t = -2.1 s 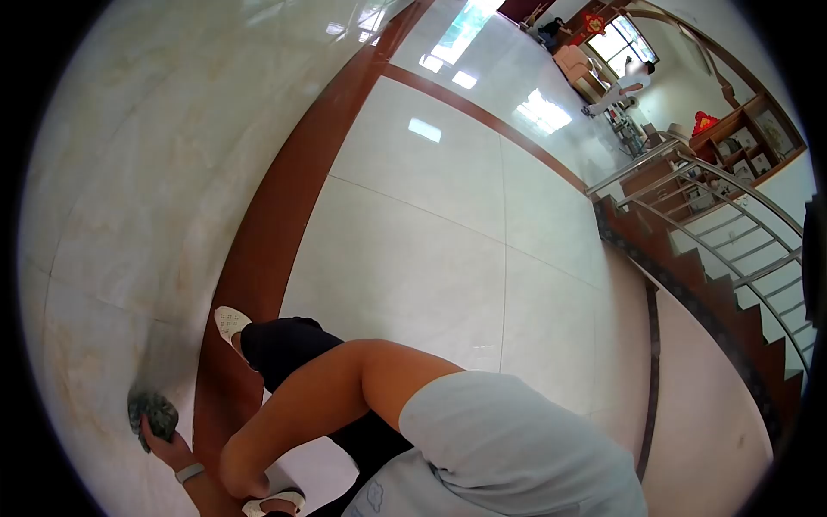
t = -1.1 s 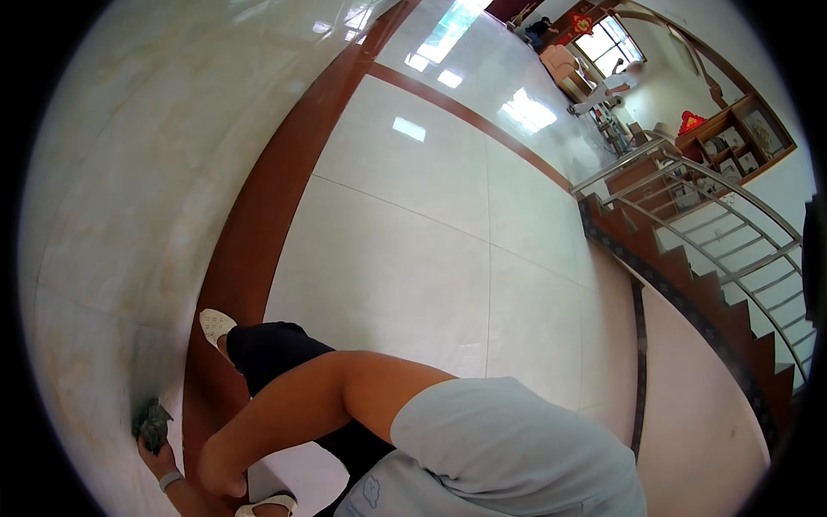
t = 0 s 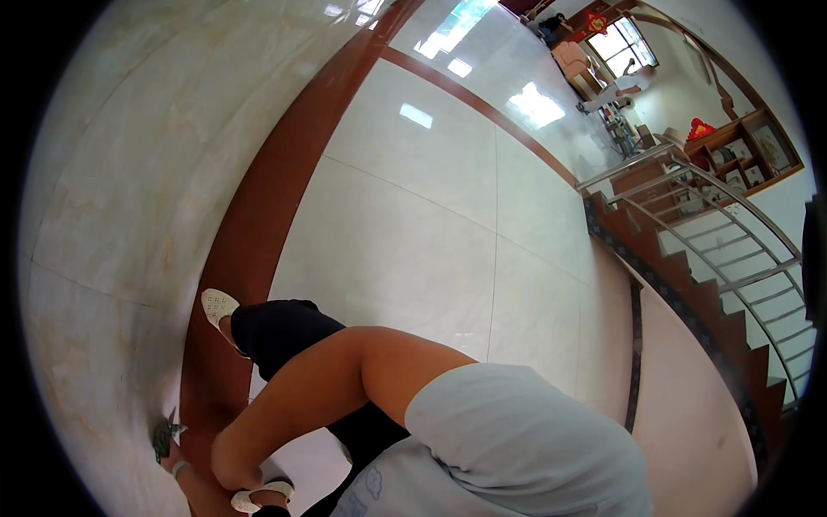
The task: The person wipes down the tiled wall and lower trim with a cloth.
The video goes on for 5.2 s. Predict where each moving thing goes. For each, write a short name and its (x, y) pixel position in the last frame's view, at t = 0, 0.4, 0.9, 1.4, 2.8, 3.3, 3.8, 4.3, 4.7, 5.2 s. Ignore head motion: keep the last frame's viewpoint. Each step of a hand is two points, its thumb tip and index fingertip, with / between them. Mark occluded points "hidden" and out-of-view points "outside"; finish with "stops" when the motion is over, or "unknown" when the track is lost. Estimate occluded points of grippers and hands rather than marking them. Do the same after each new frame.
green-gray checkered cloth: (165, 437) (166, 378) (160, 422) (164, 389) (164, 370) (153, 381) (180, 341) (178, 442) (186, 331) (184, 370)
left hand: (165, 433)/(161, 434) (169, 377)/(165, 374) (163, 427)/(160, 429) (152, 399)/(152, 389) (150, 380)/(144, 369) (138, 393)/(134, 379) (163, 344)/(162, 333) (180, 435)/(173, 442) (172, 342)/(169, 329) (172, 380)/(168, 370)
right hand: (257, 481)/(251, 475) (259, 483)/(247, 477) (250, 476)/(244, 474) (276, 488)/(270, 486) (247, 479)/(247, 478) (259, 485)/(235, 485) (263, 475)/(253, 468) (268, 477)/(254, 472) (258, 472)/(247, 465) (254, 467)/(239, 458)

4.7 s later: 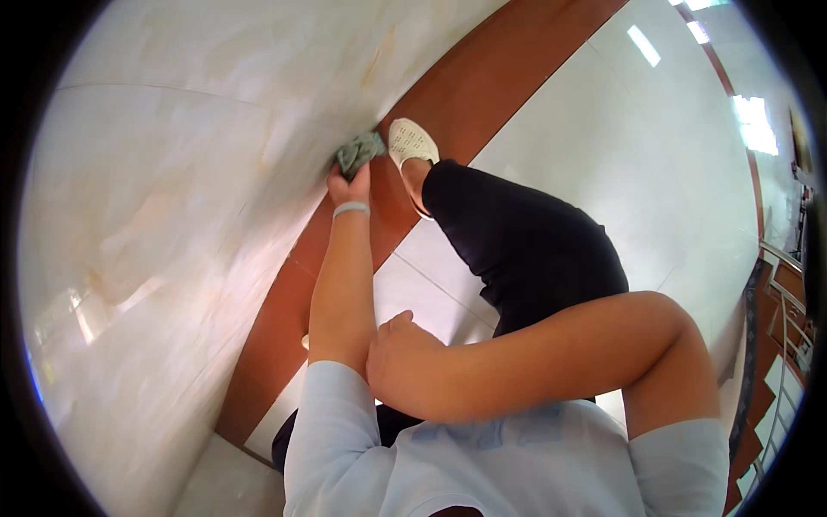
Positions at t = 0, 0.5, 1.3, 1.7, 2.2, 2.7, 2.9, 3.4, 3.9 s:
green-gray checkered cloth: (358, 153) (332, 190) (268, 275) (287, 225) (257, 270) (282, 415) (318, 428) (312, 334) (298, 237)
left hand: (333, 159)/(335, 144) (310, 197)/(310, 185) (273, 266)/(264, 269) (295, 227)/(282, 219) (255, 282)/(247, 278) (273, 418)/(269, 404) (308, 433)/(310, 415) (367, 467)/(338, 456) (324, 480)/(306, 466)
right hand: (412, 380)/(398, 362) (419, 380)/(399, 357) (394, 382)/(362, 367) (413, 405)/(390, 400) (401, 424)/(394, 418) (328, 418)/(280, 400) (333, 432)/(292, 408) (312, 332)/(303, 327) (295, 230)/(288, 220)

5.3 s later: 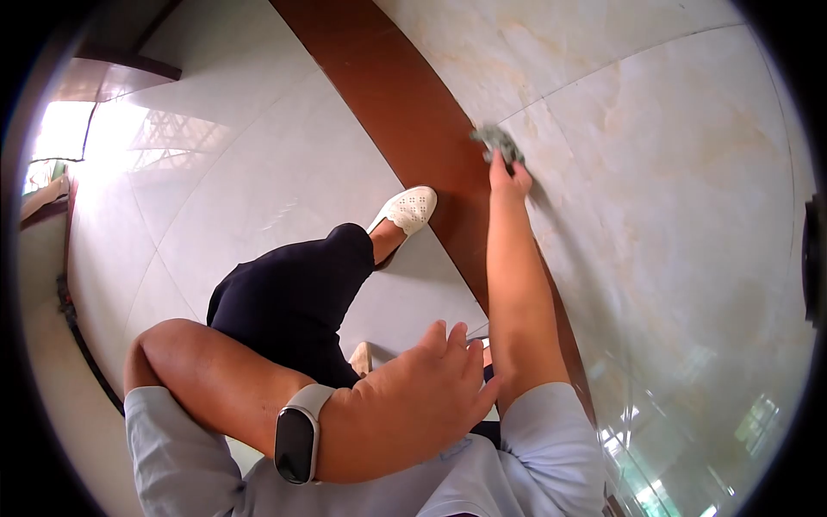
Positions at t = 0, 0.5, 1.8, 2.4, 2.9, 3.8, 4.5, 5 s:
green-gray checkered cloth: (498, 143) (582, 313) (598, 357) (612, 263) (618, 316) (520, 298) (542, 111) (531, 260)
left hand: (454, 403)/(486, 376) (447, 414)/(482, 389) (484, 405)/(492, 395) (483, 403)/(511, 385) (481, 408)/(495, 392) (479, 413)/(472, 398) (488, 406)/(471, 394) (441, 414)/(503, 388)
right hand: (518, 155)/(513, 150) (575, 314)/(583, 317) (608, 367)/(613, 357) (608, 300)/(613, 281) (620, 341)/(639, 305) (567, 309)/(554, 280) (558, 158)/(553, 145) (562, 277)/(549, 259)

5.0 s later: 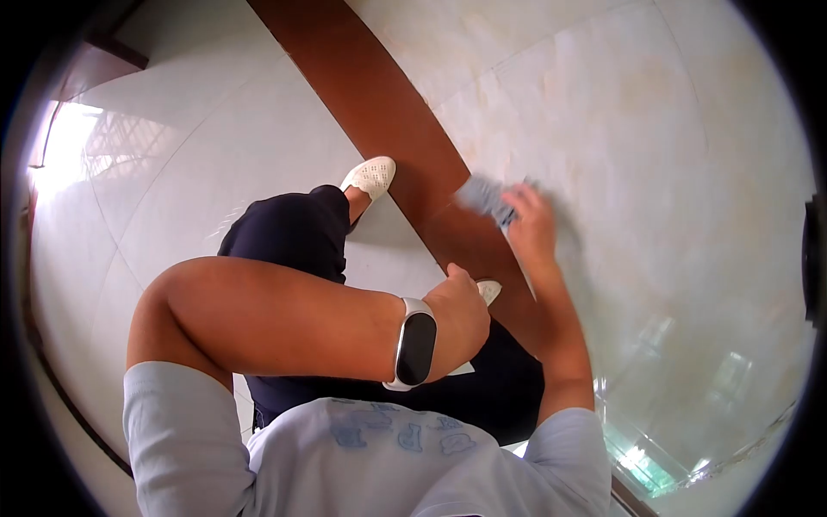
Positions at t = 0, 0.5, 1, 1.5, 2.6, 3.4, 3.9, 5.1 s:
green-gray checkered cloth: (490, 199) (453, 112) (516, 269) (500, 202) (559, 279) (536, 262) (518, 259) (776, 408)
left hand: (435, 332)/(486, 300) (448, 309)/(461, 282) (446, 304)/(467, 277) (463, 307)/(477, 283) (473, 315)/(485, 296) (477, 318)/(491, 299) (470, 310)/(487, 287) (482, 271)/(471, 249)
right hand: (519, 211)/(506, 196) (456, 131)/(453, 114) (518, 277)/(519, 273) (504, 205)/(508, 199) (571, 285)/(574, 286) (546, 261)/(548, 261) (523, 262)/(527, 257) unknown

